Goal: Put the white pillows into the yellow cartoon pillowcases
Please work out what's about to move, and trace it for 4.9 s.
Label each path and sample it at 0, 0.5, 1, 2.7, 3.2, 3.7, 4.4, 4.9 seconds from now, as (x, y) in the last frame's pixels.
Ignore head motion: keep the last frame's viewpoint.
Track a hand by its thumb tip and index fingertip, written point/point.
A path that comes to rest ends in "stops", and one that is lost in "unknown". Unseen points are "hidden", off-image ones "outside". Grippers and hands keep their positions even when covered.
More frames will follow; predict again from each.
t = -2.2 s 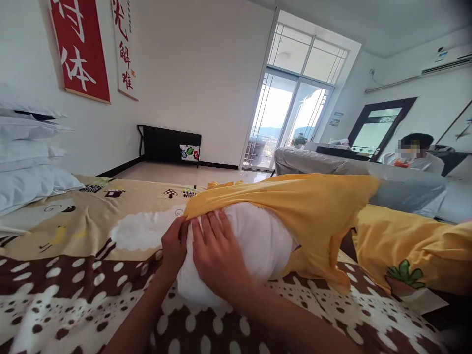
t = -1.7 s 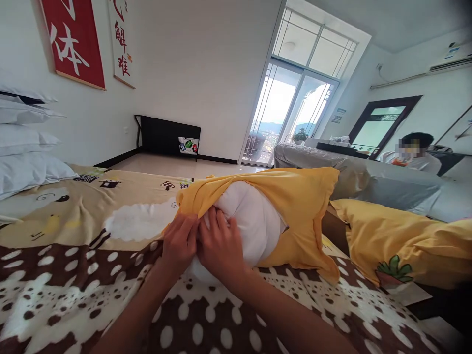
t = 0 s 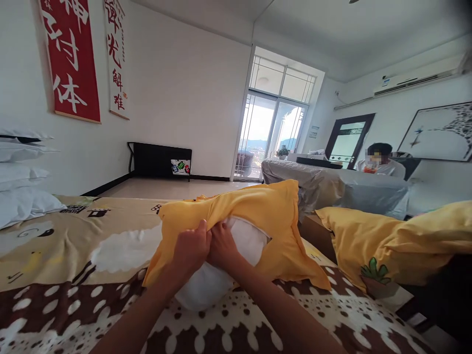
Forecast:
white pillow: (225, 258) (217, 277) (212, 238) hidden hidden (197, 262) (201, 267) (207, 263)
yellow cartoon pillowcase: (243, 214) (233, 227) (232, 216) hidden hidden (230, 288) (226, 239) (215, 227)
left hand: (204, 229)/(202, 232) (177, 261)/(187, 262) (155, 220)/(157, 218) unknown
right hand: (196, 240)/(198, 225) (253, 238)/(251, 236) (269, 233)/(274, 239) unknown

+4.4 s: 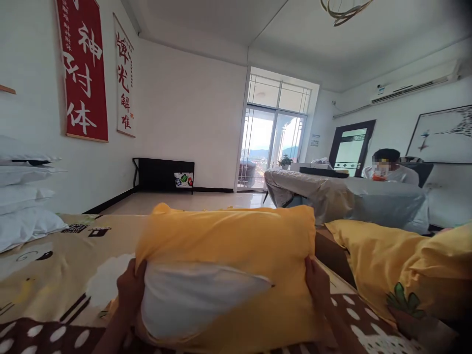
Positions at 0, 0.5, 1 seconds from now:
white pillow: (199, 298) (203, 298) (150, 331)
yellow cartoon pillowcase: (227, 264) (213, 253) (211, 267)
left hand: (140, 249)/(138, 258) (151, 276)/(144, 289) (145, 284)/(142, 281)
right hand: (306, 250)/(306, 263) (267, 222)/(264, 210) (158, 201)/(174, 220)

